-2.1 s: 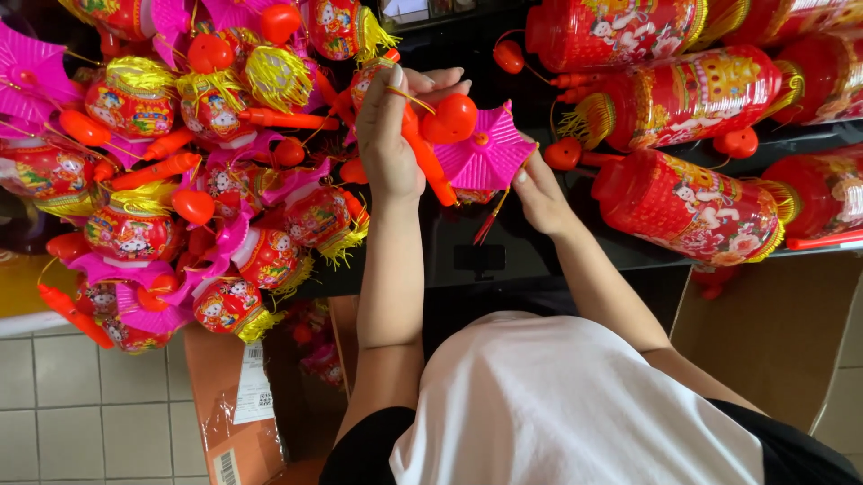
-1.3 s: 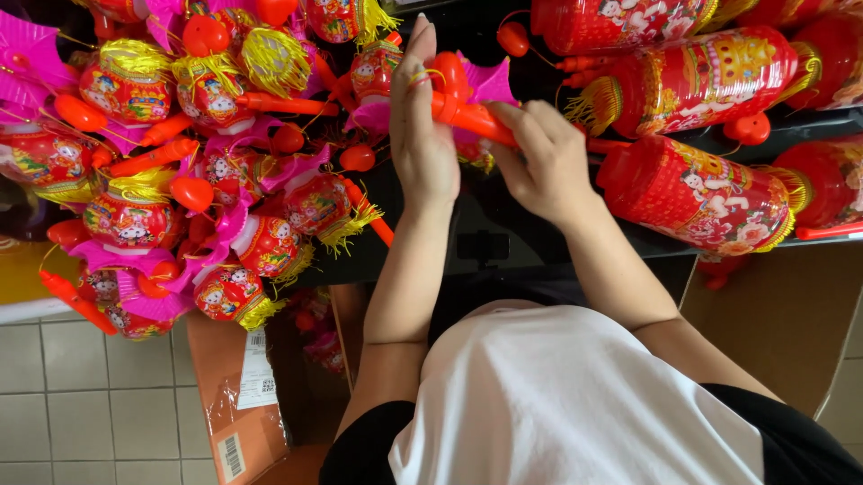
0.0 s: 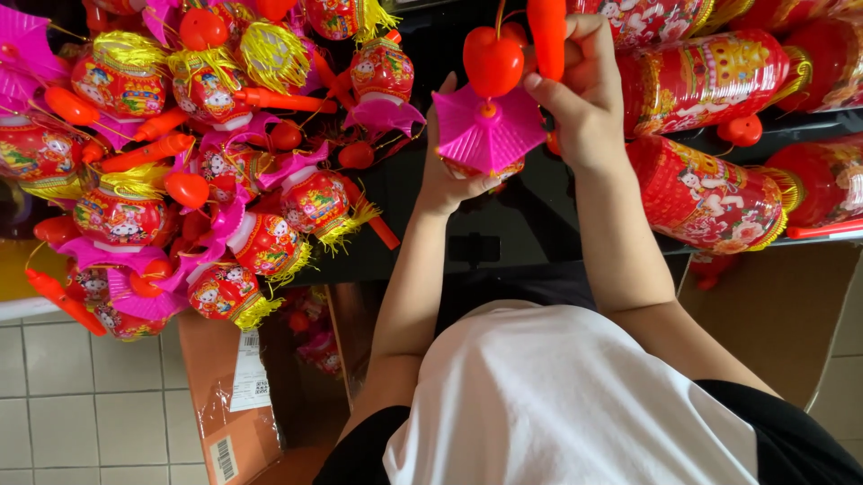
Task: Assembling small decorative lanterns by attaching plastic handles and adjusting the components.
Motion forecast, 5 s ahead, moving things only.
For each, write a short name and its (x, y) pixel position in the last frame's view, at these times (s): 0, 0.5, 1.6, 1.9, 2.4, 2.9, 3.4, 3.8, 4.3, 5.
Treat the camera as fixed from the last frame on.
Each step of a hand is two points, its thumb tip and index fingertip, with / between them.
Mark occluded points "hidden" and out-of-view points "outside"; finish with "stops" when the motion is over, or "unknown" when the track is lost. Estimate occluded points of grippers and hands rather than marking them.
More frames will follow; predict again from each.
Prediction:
small red lantern with pink roof: (485, 135) (499, 161) (483, 123) (483, 118) (495, 89) (486, 108) (482, 113) (489, 106) (503, 109) (484, 132)
red plastic tube handle: (547, 32) (542, 61) (585, 68) (594, 60) (623, 48) (604, 67) (591, 80) (605, 75) (619, 77) (583, 88)
left hand: (496, 175)/(452, 81) (495, 199)/(456, 94) (497, 184)/(481, 101) (511, 176)/(504, 151) (480, 162)/(485, 166) (516, 160)/(491, 109) (513, 157)/(499, 144) (499, 162)/(485, 175) (520, 190)/(448, 101) (508, 193)/(472, 128)
right hand: (538, 80)/(549, 47) (510, 92)/(521, 105) (519, 95)/(531, 80) (523, 90)/(540, 76) (545, 69)/(566, 61) (529, 86)/(556, 71) (517, 100)/(545, 86) (529, 94)/(557, 78) (540, 93)/(569, 71) (516, 112)/(536, 91)

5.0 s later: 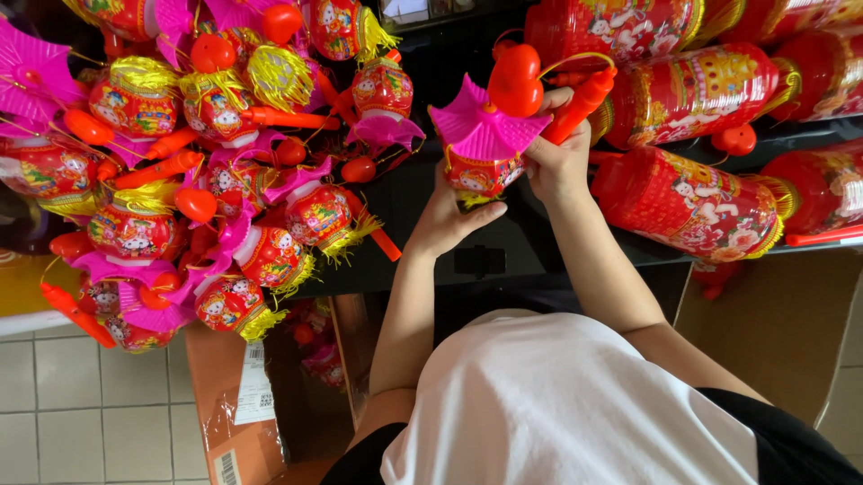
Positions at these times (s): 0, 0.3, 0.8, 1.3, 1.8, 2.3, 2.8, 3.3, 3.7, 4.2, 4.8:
small red lantern with pink roof: (484, 151) (480, 163) (433, 157) (410, 153) stops
red plastic tube handle: (578, 108) (559, 121) (541, 134) (524, 149) (510, 144) (503, 148) (502, 149) (510, 146) stops
left hand: (508, 208)/(473, 146) (509, 208)/(470, 134) (461, 177)/(401, 147) (535, 190)/(512, 159) (503, 135)/(517, 112) (489, 139)/(498, 119) (485, 136)/(491, 117) (481, 133)/(489, 114) (479, 129)/(487, 110) stops
right hand: (515, 131)/(533, 111) (503, 150)/(522, 116) (545, 140)/(530, 123) (540, 144)/(522, 136) (515, 156)/(516, 140) (517, 162)/(513, 152) (530, 151)/(525, 158) (515, 160)/(526, 149) (526, 154)/(525, 152) (521, 155)/(528, 150) (528, 153)/(532, 143)

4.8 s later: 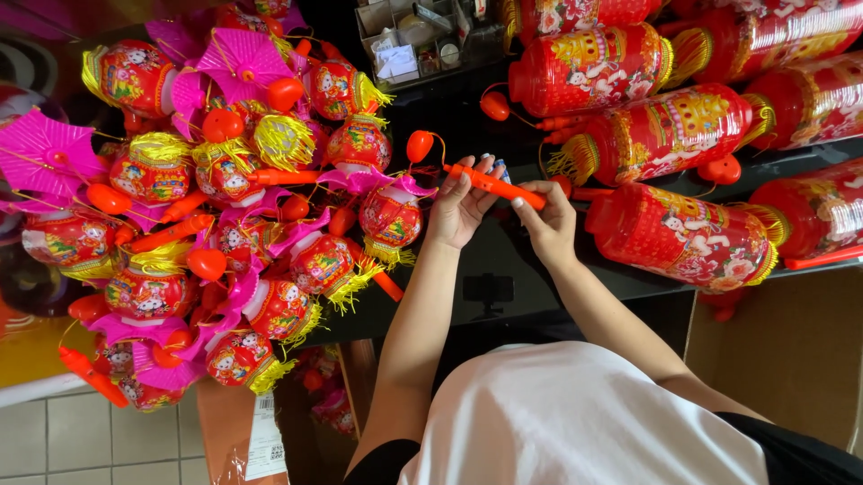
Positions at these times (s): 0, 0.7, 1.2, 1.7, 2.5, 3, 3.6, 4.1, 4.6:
red plastic tube handle: (500, 187) (494, 190) (497, 187) (496, 187) (512, 184) (461, 181) (468, 182) (481, 189) (476, 191)
blue battery: (503, 172) (503, 172) (503, 172) (503, 172) (500, 170) (498, 168) (494, 161) (491, 154) hidden
white battery: (486, 162) (486, 162) (486, 162) (486, 162) (486, 162) (486, 162) (494, 151) (508, 140) hidden
left hand: (466, 175)/(473, 158) (468, 175)/(474, 158) (467, 175)/(472, 157) (466, 174)/(471, 155) (459, 169)/(471, 170) (446, 167)/(463, 172) (453, 162)/(476, 173) (473, 168)/(484, 174) (463, 169)/(481, 184)
right hand: (519, 197)/(521, 188) (524, 192)/(515, 200) (526, 193)/(518, 181) (523, 192)/(521, 178) (522, 199)/(534, 189) (498, 174)/(499, 158) (494, 151)/(488, 138) (509, 143)/(513, 131) (500, 146)/(492, 137)

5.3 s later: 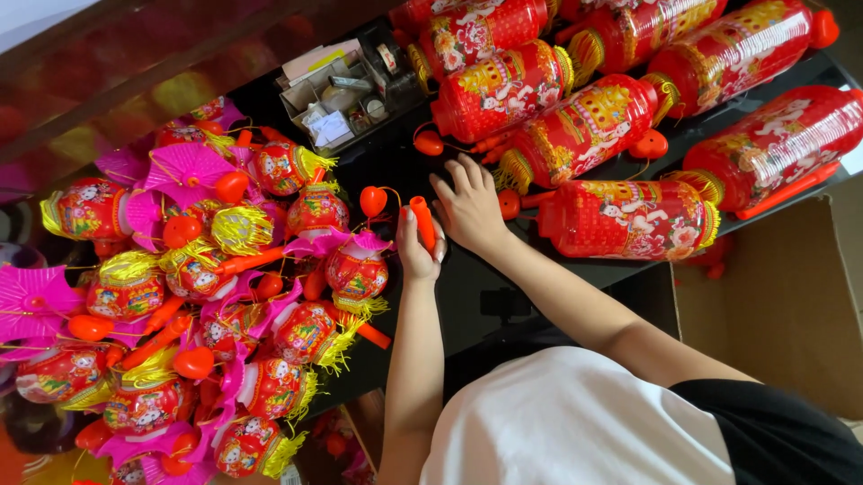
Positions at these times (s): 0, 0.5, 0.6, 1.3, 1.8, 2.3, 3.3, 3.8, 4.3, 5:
left hand: (404, 210)/(425, 220) (404, 210)/(426, 220) (404, 210)/(425, 220) (403, 210)/(423, 218) (416, 212)/(432, 217) (413, 215)/(438, 214) (403, 208)/(408, 192) (411, 208)/(416, 194) stops
right hand: (436, 203)/(435, 178) (471, 213)/(457, 182) (472, 209)/(459, 181) (446, 191)/(437, 184) (430, 197)/(425, 196) (410, 220)/(408, 185) (430, 228)/(434, 216) (430, 230)/(434, 216) (429, 234)/(437, 213) (430, 233)/(435, 222)

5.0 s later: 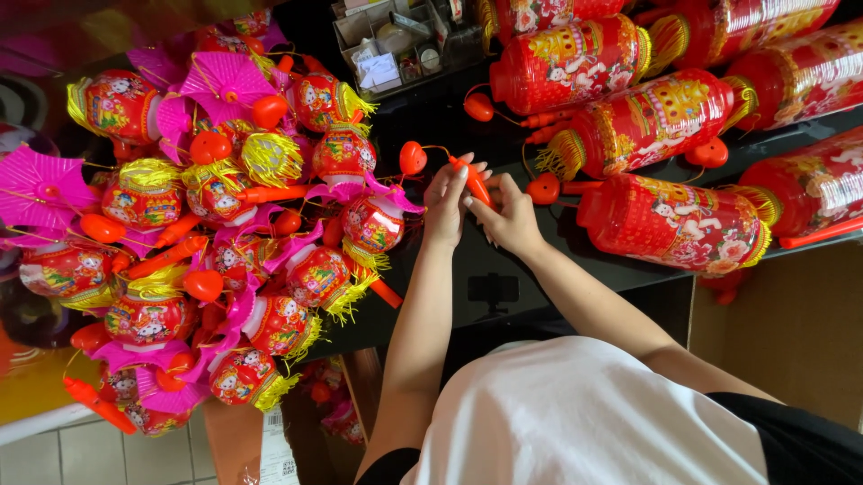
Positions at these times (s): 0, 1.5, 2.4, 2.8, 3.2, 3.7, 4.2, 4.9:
right hand: (471, 201)/(477, 190) (470, 198)/(478, 185) (481, 182)/(470, 196) (480, 187)/(472, 192) stops

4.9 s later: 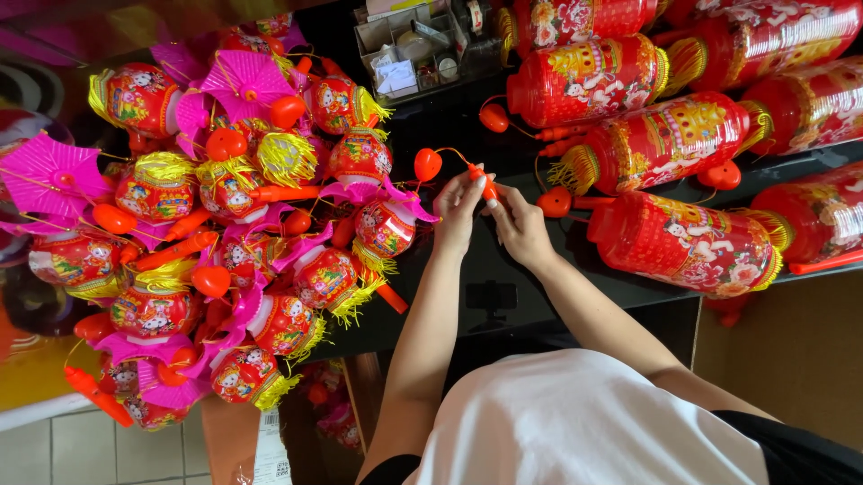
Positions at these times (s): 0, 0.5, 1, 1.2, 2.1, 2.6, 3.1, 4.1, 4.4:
red plastic tube handle: (488, 191) (492, 201) (487, 200) (487, 196) (493, 215) (495, 209) (503, 214) (504, 198) (509, 194)
left hand: (488, 178)/(484, 164) (490, 181)/(482, 166) (486, 182)/(483, 167) (485, 182)/(478, 166) (485, 182)/(483, 168) (486, 181)/(483, 166) (486, 186)/(488, 165) (502, 197)/(498, 173) (528, 240)/(512, 204)
right hand: (492, 201)/(489, 187) (480, 215)/(495, 192) (483, 212)/(493, 192) (487, 206)/(488, 194) (491, 200)/(488, 200) (492, 198)/(487, 199) (503, 193)/(490, 204) (506, 188)/(491, 187) (512, 185)/(500, 188)

